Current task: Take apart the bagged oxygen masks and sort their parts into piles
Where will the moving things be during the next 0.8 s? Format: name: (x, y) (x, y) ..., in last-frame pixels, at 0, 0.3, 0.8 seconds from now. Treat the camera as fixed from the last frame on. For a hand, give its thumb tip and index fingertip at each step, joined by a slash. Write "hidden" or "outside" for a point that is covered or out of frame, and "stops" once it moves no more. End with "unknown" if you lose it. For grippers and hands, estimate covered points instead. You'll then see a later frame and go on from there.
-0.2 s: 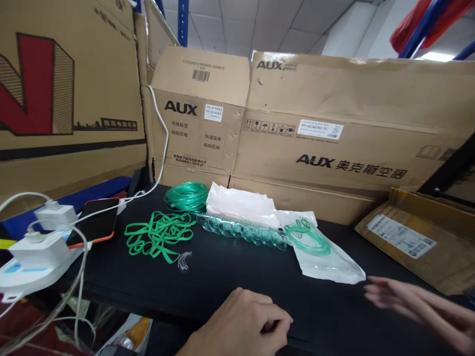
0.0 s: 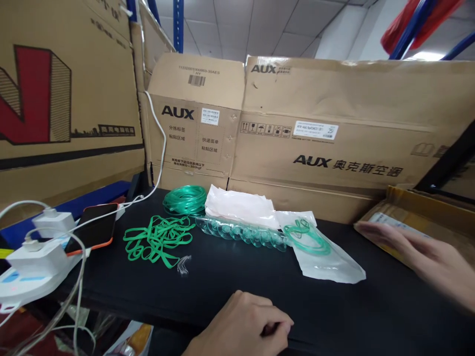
bagged green oxygen mask: (324, 251) (311, 248) (306, 241)
right hand: (362, 226)/(346, 222) (296, 237)/(292, 226) (295, 223)/(288, 215)

